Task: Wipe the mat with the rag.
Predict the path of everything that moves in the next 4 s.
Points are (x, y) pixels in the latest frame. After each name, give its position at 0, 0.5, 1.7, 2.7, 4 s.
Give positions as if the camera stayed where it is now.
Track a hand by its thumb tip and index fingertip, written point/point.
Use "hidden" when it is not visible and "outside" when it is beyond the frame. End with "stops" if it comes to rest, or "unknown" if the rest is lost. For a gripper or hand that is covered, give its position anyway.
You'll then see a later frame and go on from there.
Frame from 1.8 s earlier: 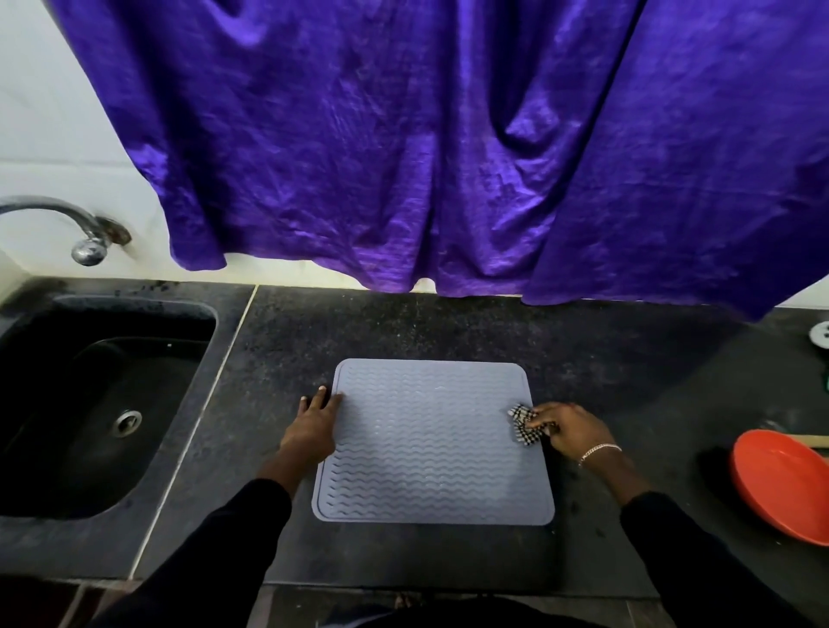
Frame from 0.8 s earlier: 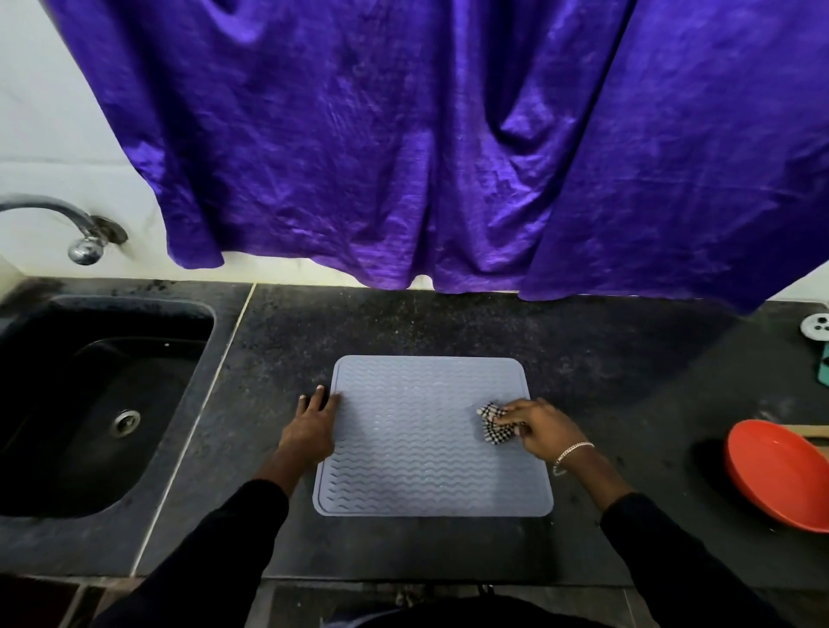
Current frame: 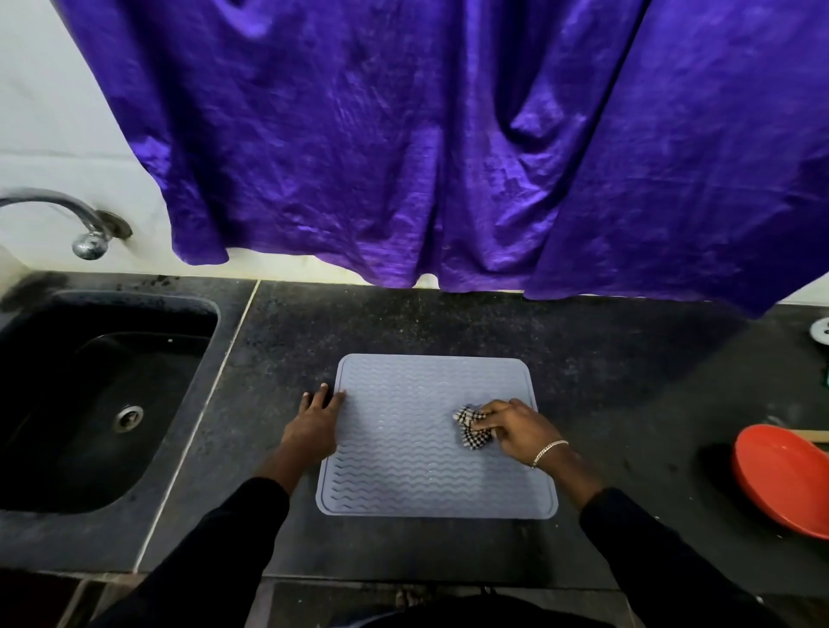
black and white checkered rag: (473, 426) (482, 420) (474, 433) (445, 423) (420, 430)
right hand: (501, 435)/(471, 426) (511, 429)/(480, 421) (503, 443)/(472, 433) (470, 429)/(441, 422) (446, 435)/(417, 430)

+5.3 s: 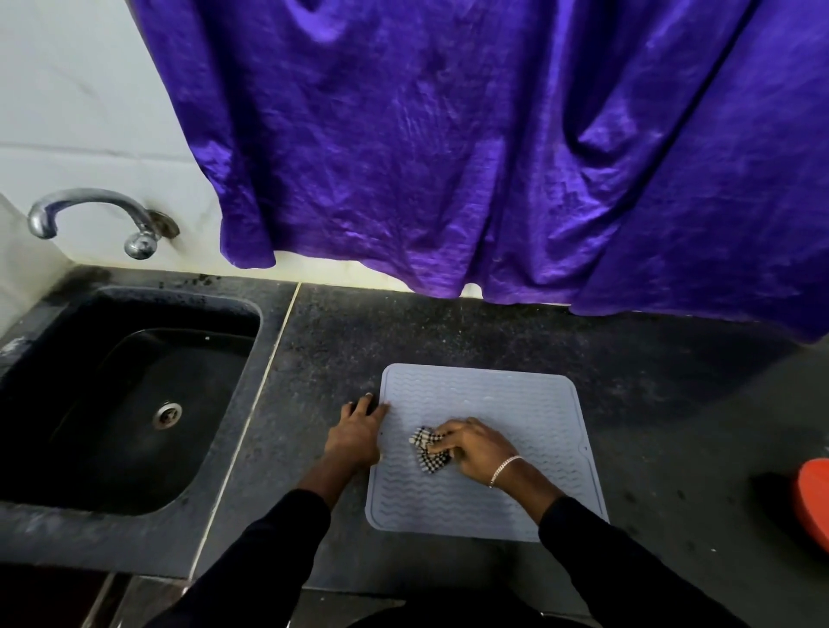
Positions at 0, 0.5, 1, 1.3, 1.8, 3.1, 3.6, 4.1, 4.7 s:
black and white checkered rag: (430, 449) (408, 444) (412, 433) (394, 445) (410, 435) (443, 458) (435, 463) (456, 450) (491, 457)
left hand: (377, 455)/(385, 403) (379, 460)/(385, 402) (378, 461)/(386, 402) (375, 467)/(386, 401) (373, 477)/(384, 401) stops
right hand: (458, 458)/(428, 450) (434, 446)/(406, 440) (438, 440)/(411, 433) (413, 453)/(393, 447) (434, 440)/(406, 434) (459, 468)/(437, 455) (461, 479)/(434, 466) (482, 456)/(454, 449) (515, 466)/(487, 457)

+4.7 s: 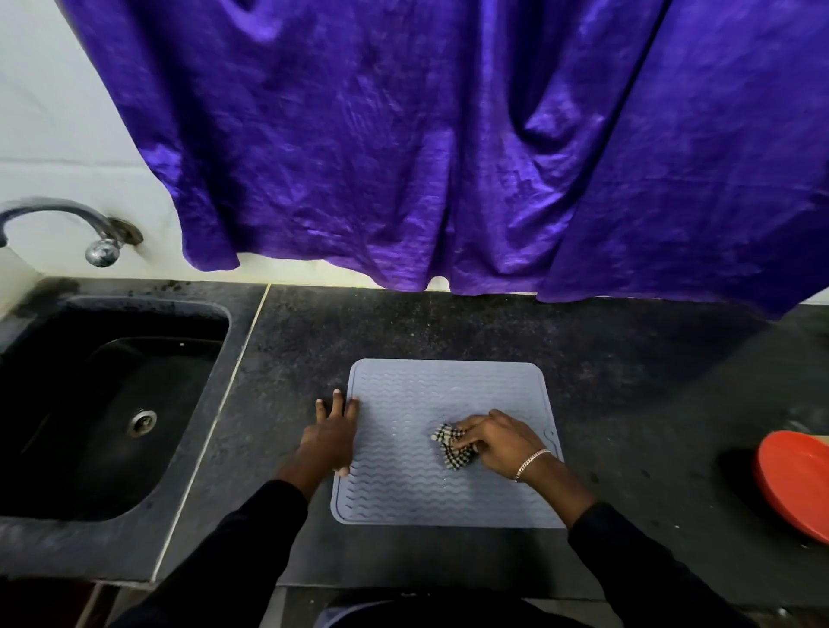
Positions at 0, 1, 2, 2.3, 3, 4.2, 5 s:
black and white checkered rag: (453, 445) (461, 454) (502, 448) (488, 454) (512, 457) (552, 455) (535, 469)
right hand: (478, 453)/(450, 446) (485, 468)/(459, 458) (526, 457)/(500, 444) (510, 465)/(483, 454) (540, 468)/(510, 458) (579, 473)/(551, 457) (562, 483)/(535, 470)

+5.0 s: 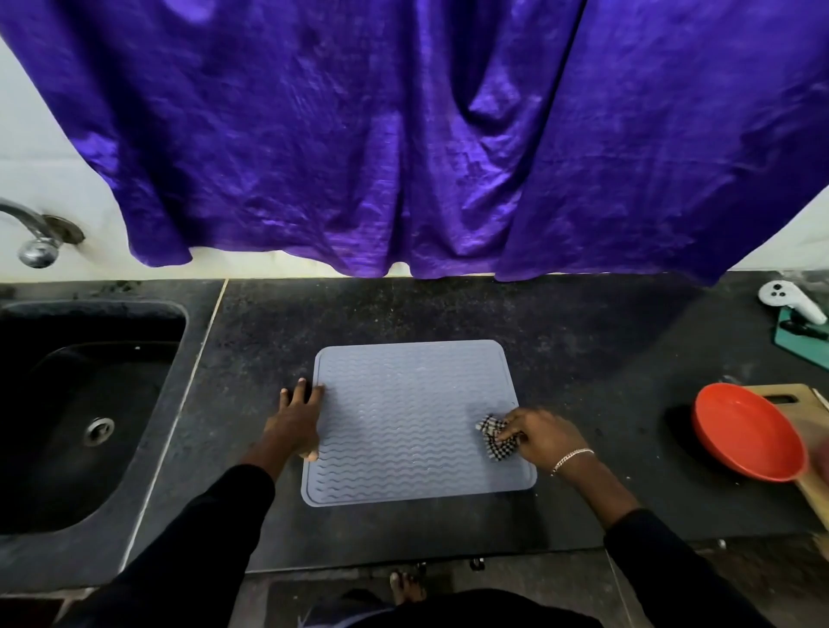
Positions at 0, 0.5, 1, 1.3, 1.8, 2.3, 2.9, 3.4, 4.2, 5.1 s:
black and white checkered rag: (497, 436) (509, 451) (459, 455) (489, 450) (442, 463) (435, 447) (448, 440) (414, 452) (420, 452) (369, 448)
right hand: (523, 447)/(497, 438) (541, 462)/(507, 451) (487, 462)/(458, 456) (517, 463)/(486, 453) (473, 472)/(443, 467) (464, 452)/(435, 450) (475, 447)/(445, 443) (436, 463)/(415, 456) (445, 460)/(423, 456) (392, 449)/(368, 448)

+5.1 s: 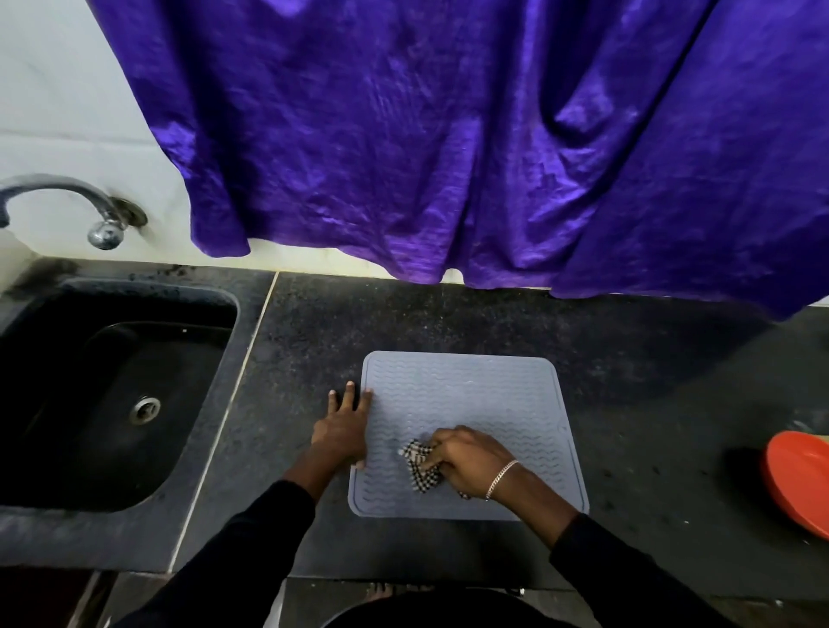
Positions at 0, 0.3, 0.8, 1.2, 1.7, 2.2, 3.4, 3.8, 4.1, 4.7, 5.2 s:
black and white checkered rag: (421, 465) (416, 474) (395, 474) (419, 471) (392, 475) (366, 478) (389, 489) (423, 500) (410, 491) (459, 491) (491, 502)
right hand: (445, 468)/(420, 464) (441, 482)/(418, 478) (416, 475)/(391, 474) (442, 472)/(420, 467) (421, 481)/(396, 476) (392, 479)/(371, 478) (411, 489)/(394, 483) (447, 507)/(423, 499) (434, 497)/(407, 489) (485, 497)/(457, 489) (518, 511)/(488, 502)

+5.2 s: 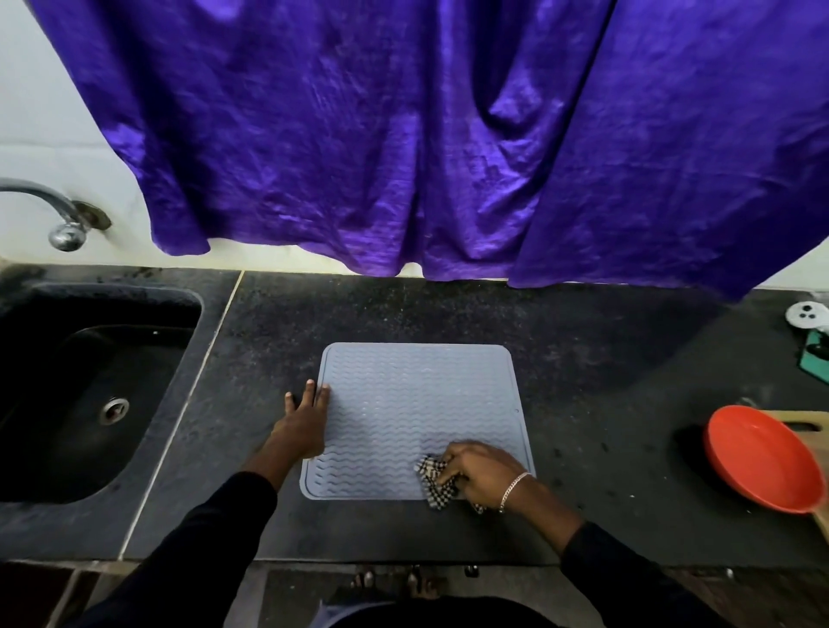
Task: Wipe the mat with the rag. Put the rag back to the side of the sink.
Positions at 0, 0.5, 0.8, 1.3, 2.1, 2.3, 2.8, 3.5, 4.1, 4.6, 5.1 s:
black and white checkered rag: (437, 480) (421, 483) (457, 478) (460, 483) (506, 483) (496, 470) (529, 482) (524, 483) (496, 442) (432, 393) (344, 377)
left hand: (312, 443)/(316, 385) (309, 438)/(318, 380) (311, 438)/(316, 383) (308, 449)/(316, 388) (312, 444)/(316, 388) (311, 445)/(317, 388) (315, 443)/(316, 387) (308, 447)/(313, 388) (309, 448)/(316, 391) (398, 388)/(374, 351) (334, 361)/(340, 363)
right hand: (462, 488)/(434, 481) (445, 491)/(420, 484) (483, 479)/(456, 473) (485, 495)/(460, 484) (530, 487)/(504, 480) (520, 474)/(495, 466) (545, 482)/(532, 476) (538, 485)/(526, 482) (514, 454)/(492, 441) (444, 403)/(437, 368) (342, 382)/(344, 318)

